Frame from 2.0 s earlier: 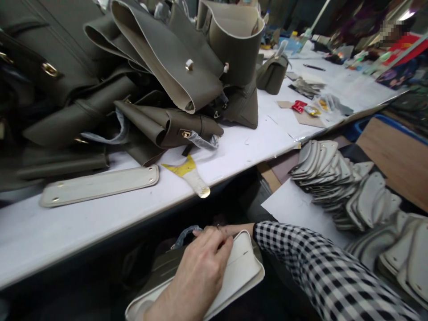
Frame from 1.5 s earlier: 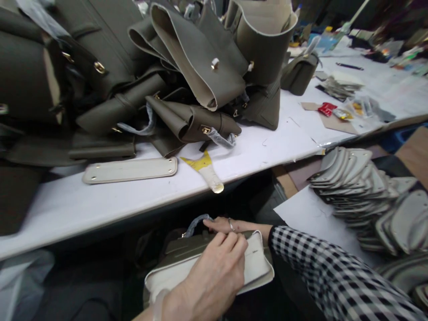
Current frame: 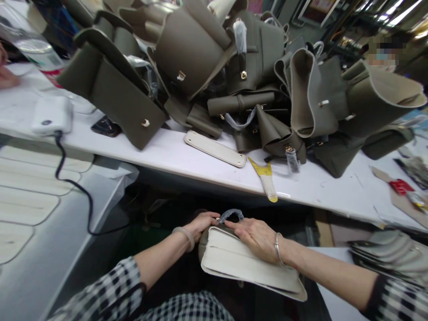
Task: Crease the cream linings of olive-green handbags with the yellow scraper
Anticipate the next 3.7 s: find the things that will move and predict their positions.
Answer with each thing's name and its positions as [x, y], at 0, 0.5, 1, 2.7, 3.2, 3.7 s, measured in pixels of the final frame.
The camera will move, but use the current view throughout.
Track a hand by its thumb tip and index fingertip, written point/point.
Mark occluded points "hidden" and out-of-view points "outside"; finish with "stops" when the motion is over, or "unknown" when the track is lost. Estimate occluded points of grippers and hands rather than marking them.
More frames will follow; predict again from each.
olive-green handbag with cream lining: [251, 261] [250, 261] [253, 257] [253, 258] [247, 250] [242, 248]
left hand: [220, 222]/[221, 216] [221, 214]/[221, 216] [225, 215]/[217, 221] [279, 292]/[269, 285] [282, 278]/[279, 276] [282, 278]/[280, 273]
right hand: [235, 230]/[225, 226] [220, 227]/[208, 220] [234, 235]/[221, 220] unknown

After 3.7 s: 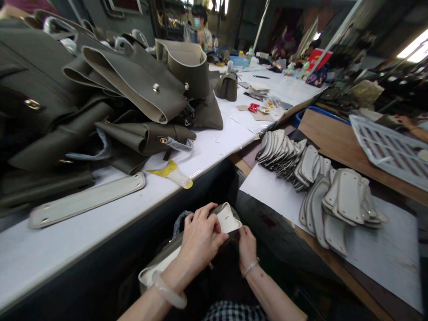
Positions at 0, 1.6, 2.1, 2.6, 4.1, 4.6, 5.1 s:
olive-green handbag with cream lining: [191, 247] [189, 254] [191, 251] [179, 262] [193, 242] [196, 234] [198, 246]
yellow scraper: [173, 173] [173, 173] [173, 173] [173, 173] hidden hidden [245, 217]
right hand: [239, 222]/[236, 222] [189, 300]/[176, 288] [182, 308]/[164, 300] [179, 287]/[164, 276] unknown

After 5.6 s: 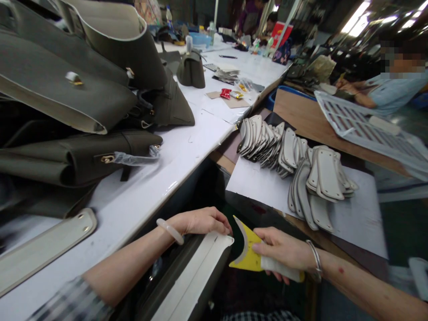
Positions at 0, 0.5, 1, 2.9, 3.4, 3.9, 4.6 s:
olive-green handbag with cream lining: [189, 276] [190, 273] [191, 273] [191, 266] [194, 265] [194, 263] [192, 262]
yellow scraper: [259, 255] [247, 255] [245, 258] hidden [253, 259] [247, 260] [239, 266]
right hand: [249, 248]/[252, 251] [241, 244]/[244, 251] [239, 247]/[241, 255] unknown

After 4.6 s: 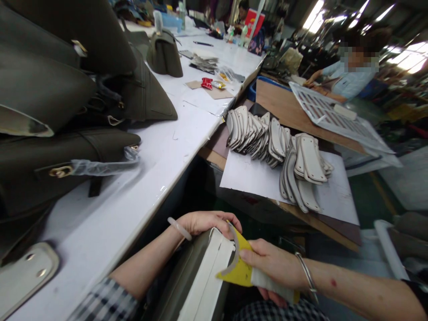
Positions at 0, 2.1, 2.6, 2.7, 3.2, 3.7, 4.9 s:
olive-green handbag with cream lining: [199, 278] [205, 302] [206, 296] [206, 298] [207, 314] [206, 305] [207, 309]
yellow scraper: [249, 267] [227, 228] [200, 222] [200, 223] [231, 202] [228, 210] [227, 214]
left hand: [231, 239]/[241, 232] [217, 235]/[225, 229] [216, 234]/[225, 244] [215, 235]/[224, 243] [214, 237]/[218, 254] [210, 237]/[186, 210] [210, 237]/[215, 230]
right hand: [240, 251]/[239, 265] [213, 218]/[210, 241] [203, 225]/[202, 233] [200, 226]/[201, 234] [217, 211]/[225, 213] [208, 206]/[223, 205] [200, 219]/[215, 210]

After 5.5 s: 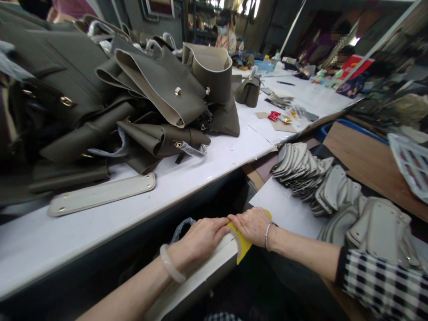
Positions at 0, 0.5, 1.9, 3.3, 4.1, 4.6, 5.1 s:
olive-green handbag with cream lining: [197, 276] [188, 281] [193, 269] [193, 267] [201, 261] [205, 257] [201, 260]
yellow scraper: [246, 234] [245, 240] [242, 214] [243, 219] [180, 249] [148, 264] [138, 271]
left hand: [231, 227]/[233, 231] [230, 222]/[236, 231] [230, 224]/[235, 225] [150, 234]/[161, 227] unknown
right hand: [229, 216]/[240, 225] [232, 220]/[241, 231] [232, 221]/[232, 218] [237, 230]/[240, 211] [161, 248]/[178, 242] [118, 276]/[146, 257] [109, 296]/[135, 265]

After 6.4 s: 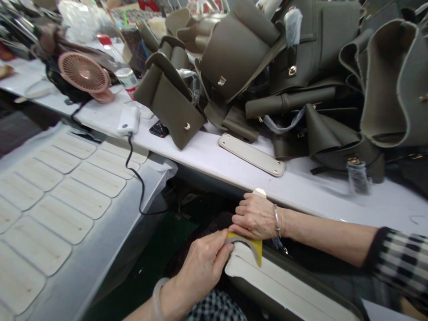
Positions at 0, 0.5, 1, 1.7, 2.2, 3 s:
olive-green handbag with cream lining: [284, 285] [286, 297] [287, 310] [284, 297] [285, 295] [286, 292]
yellow scraper: [250, 232] [255, 247] [274, 259] [245, 221] [242, 228] [247, 225]
left hand: [232, 244]/[234, 246] [234, 248]/[242, 237] [237, 243]/[245, 234] stops
right hand: [229, 230]/[242, 225] [235, 237]/[248, 236] [257, 231]/[271, 246] [237, 240]/[233, 230] [240, 240]/[231, 233] [246, 244]/[235, 234]

